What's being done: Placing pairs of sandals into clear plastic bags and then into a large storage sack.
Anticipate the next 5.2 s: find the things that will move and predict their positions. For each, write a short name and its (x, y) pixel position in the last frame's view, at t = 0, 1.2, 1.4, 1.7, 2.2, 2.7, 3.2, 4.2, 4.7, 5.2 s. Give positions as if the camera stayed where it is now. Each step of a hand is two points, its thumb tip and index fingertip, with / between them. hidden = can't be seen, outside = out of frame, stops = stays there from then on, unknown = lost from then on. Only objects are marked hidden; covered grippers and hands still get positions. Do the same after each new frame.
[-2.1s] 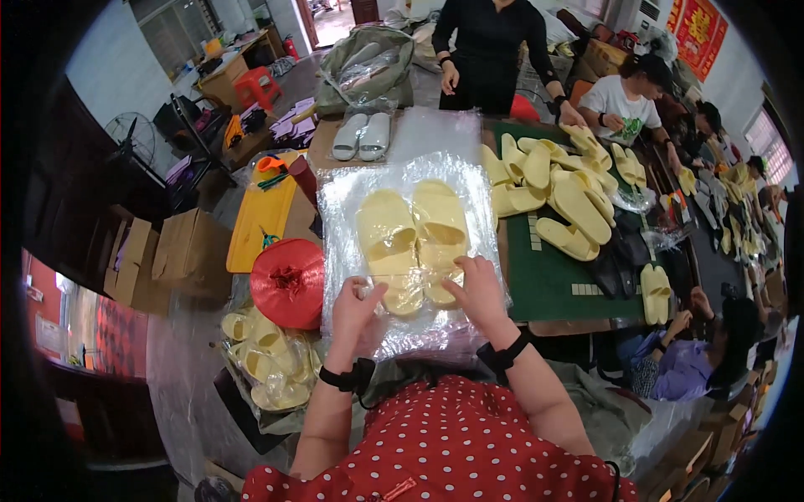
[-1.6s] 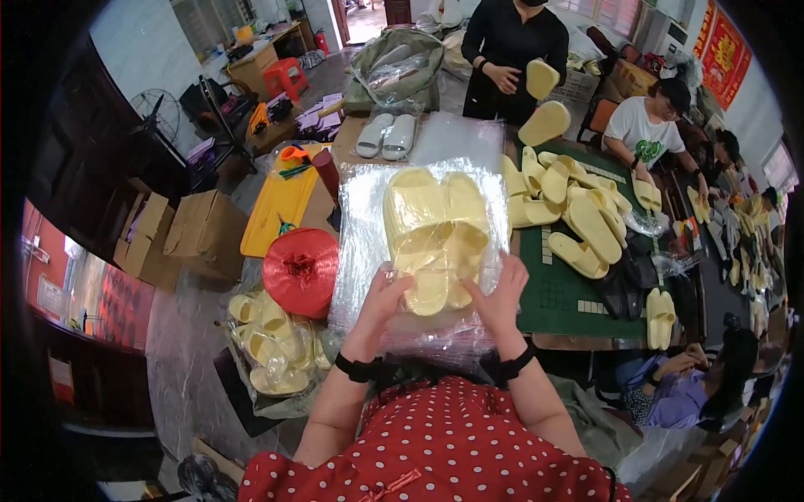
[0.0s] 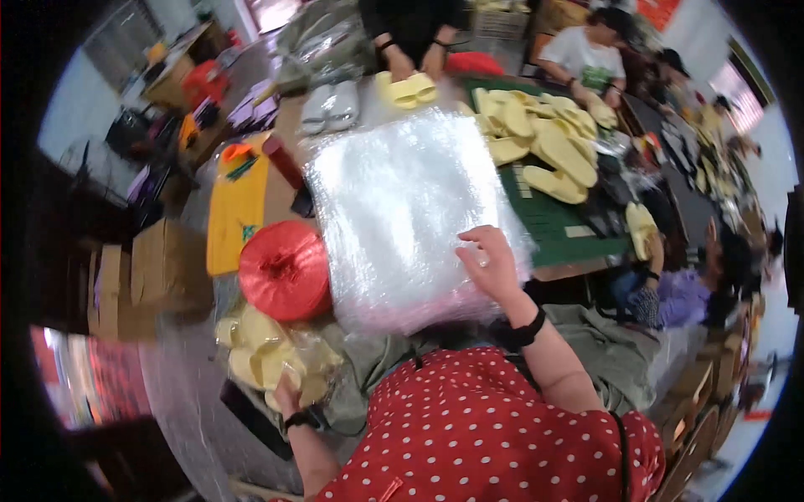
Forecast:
yellow slide sandal: (554, 184) (538, 201) (527, 203) (532, 163) (499, 169) (486, 182) (554, 195) (416, 190) stops
yellow slide sandal: hidden hidden hidden hidden (533, 191) (533, 191) (560, 155) (463, 165) stops
left hand: (283, 371)/(284, 370) (442, 291)/(425, 257) stops
right hand: (463, 252)/(466, 239) (540, 220)/(539, 217) (527, 222)/(526, 214) (525, 191)/(527, 184) (497, 167)/(495, 167) (475, 202)/(479, 190) (573, 174)/(560, 163) (472, 299)/(475, 289) (465, 410)/(462, 410) (456, 434)/(453, 429)

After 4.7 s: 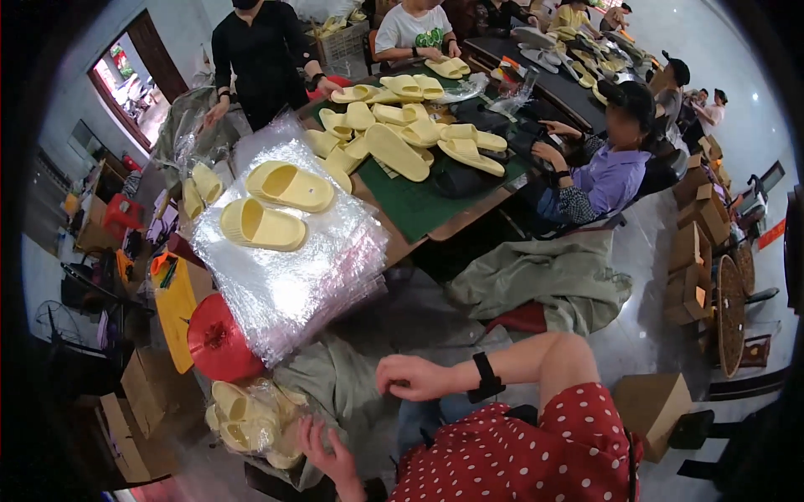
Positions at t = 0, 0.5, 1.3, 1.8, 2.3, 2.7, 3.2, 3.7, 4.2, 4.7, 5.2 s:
red twine spool: (224, 339) (224, 339) (224, 339) (220, 336) (227, 316) stops
green woven sack of sandals: (301, 408) (301, 408) (289, 408) (288, 408) (294, 403) (278, 414) (277, 424) (293, 438) (288, 428) (285, 432) (223, 478)
left hand: (331, 433)/(322, 426) (356, 459)/(345, 453) (263, 462)/(262, 471) (251, 450)/(241, 454) (253, 443)/(241, 449) (230, 459)/(227, 454) (250, 492)/(246, 482) outside (204, 470)/(208, 458) (192, 457)/(201, 449) outside
right hand: (393, 389)/(389, 390) (414, 418)/(409, 414) (253, 396)/(239, 381) (258, 363)/(227, 340) (261, 359)/(259, 346) (271, 355)/(271, 348) (305, 378)/(301, 380) (418, 369)/(422, 359) (383, 424)/(382, 417) (384, 427)/(375, 421) (391, 456)/(396, 429)

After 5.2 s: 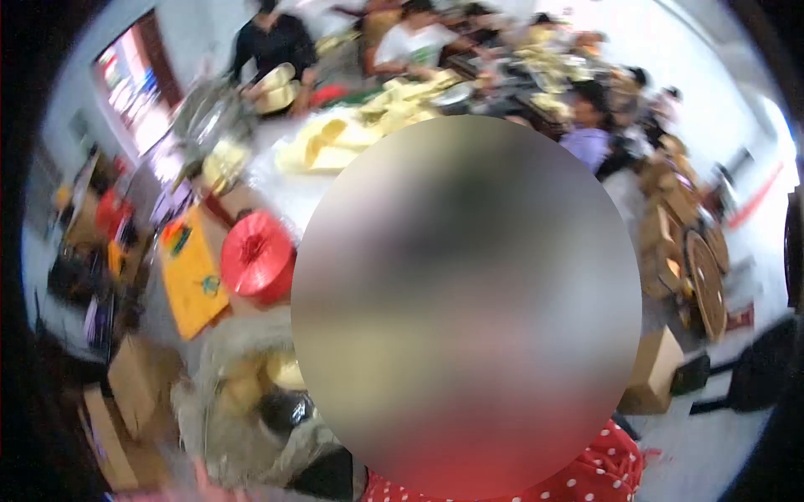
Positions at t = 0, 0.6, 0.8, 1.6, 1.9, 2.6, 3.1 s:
green woven sack of sandals: (258, 402) (472, 369) (500, 373) (448, 358) (469, 361) (536, 380) (555, 384)
left hand: (227, 491)/(195, 454) (324, 392)/(330, 376) (389, 370)/(388, 357) (467, 437)/(468, 422) (402, 387)/(386, 363) (483, 381)/(466, 344) (497, 368)/(480, 331)
right hand: (457, 322)/(454, 306) (580, 363)/(576, 354) (601, 379)/(593, 367) (423, 409)/(422, 411) (486, 398)/(478, 391) (550, 433)/(548, 423) (556, 426)/(561, 417)

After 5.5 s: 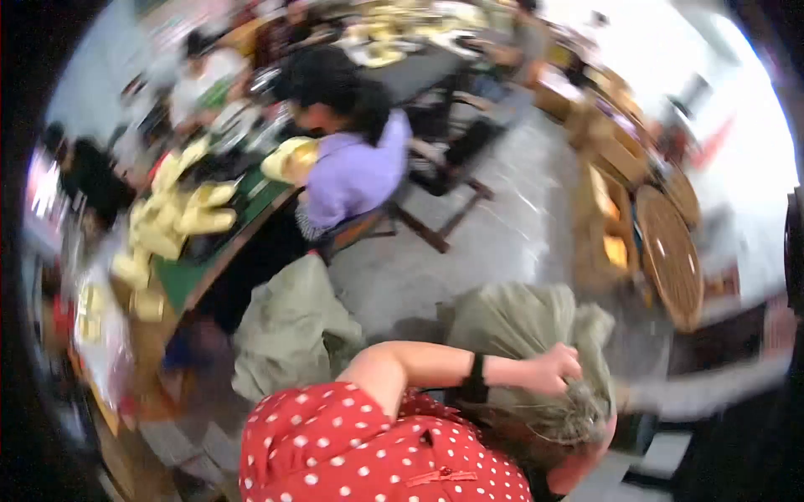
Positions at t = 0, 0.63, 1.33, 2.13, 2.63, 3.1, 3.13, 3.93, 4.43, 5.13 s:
green woven sack of sandals: (528, 364) (604, 172) (622, 88) (606, 58) (580, 40) (557, 42) (556, 41) (542, 61) (538, 69) (539, 69)
left hand: (563, 389)/(565, 383) (627, 215)/(630, 212) (633, 121)/(630, 120) (616, 81)/(616, 80) (588, 56)/(586, 53) (553, 53)/(550, 51) (552, 52)/(549, 50) (564, 86)/(558, 88) (566, 92)/(560, 96) (574, 88)/(568, 94)
right hand: (595, 419)/(601, 398) (663, 220)/(663, 220) (648, 114)/(644, 113) (626, 76)/(625, 74) (591, 48)/(590, 45) (550, 47)/(545, 43) (549, 46)/(544, 42) (533, 62)/(528, 56) (541, 78)/(535, 75) (543, 78)/(535, 73)

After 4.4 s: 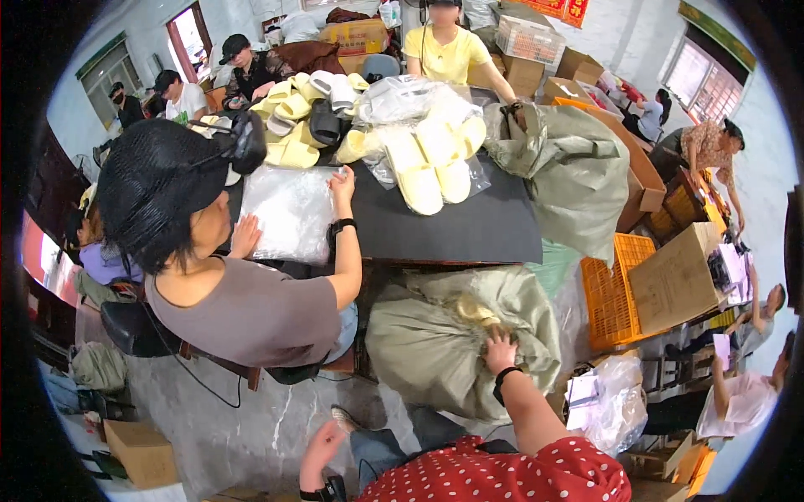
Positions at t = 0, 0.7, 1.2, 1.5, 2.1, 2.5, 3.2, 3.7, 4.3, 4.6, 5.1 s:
green woven sack of sandals: (462, 341) (463, 342) (421, 371) (421, 371) (421, 371) hidden hidden hidden hidden hidden hidden
empty green woven sack: (95, 292) (95, 292) (95, 292) (95, 292) (95, 292) (95, 292) (95, 292) (95, 292) (79, 278) stops
left hand: (340, 437)/(330, 424) (336, 455)/(324, 443) (271, 462)/(263, 443) (217, 480)/(210, 463) (171, 471)/(170, 465) (135, 445)/(137, 443) (88, 366)/(89, 363) (79, 348)/(81, 346) (66, 296)/(68, 283) (69, 273)/(72, 270) (72, 254)/(75, 258)
right hand: (479, 356)/(483, 337) (484, 358)/(487, 335) (420, 389)/(425, 379) (278, 459)/(274, 442) (189, 439)/(189, 428) (139, 418)/(138, 415) (74, 281)/(76, 269) (92, 296)/(98, 290) (68, 281)/(70, 277) (58, 276)/(59, 263) (68, 275)/(71, 273)

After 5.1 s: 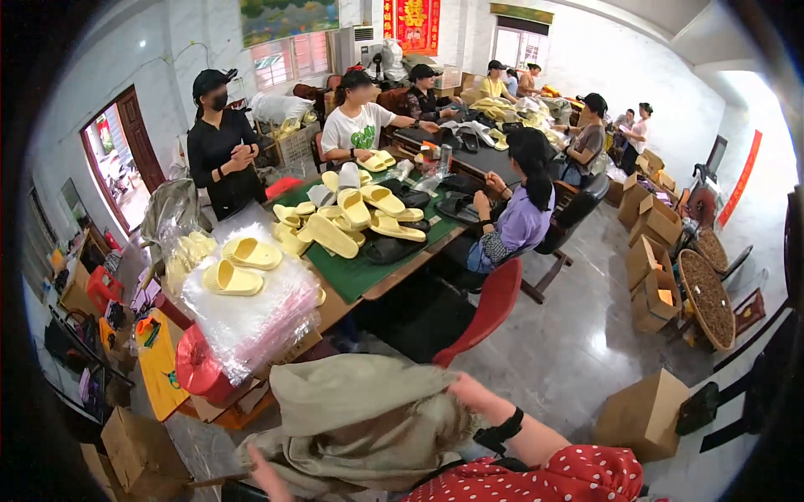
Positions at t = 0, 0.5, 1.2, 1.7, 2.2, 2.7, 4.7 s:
empty green woven sack: (364, 420) (332, 441) (351, 414) (297, 441) (291, 415) (364, 388) (191, 433)
left hand: (258, 442)/(263, 448) (354, 456)/(321, 421) (233, 479)/(232, 478) (177, 455)/(177, 438) (173, 406)/(154, 392) (308, 419)/(300, 408) (87, 364)/(96, 350)
right hand: (447, 381)/(437, 376) (368, 390)/(352, 395) (428, 274)/(418, 272) (383, 359)/(382, 305) (353, 332)/(337, 332) (362, 285)/(351, 279) outside

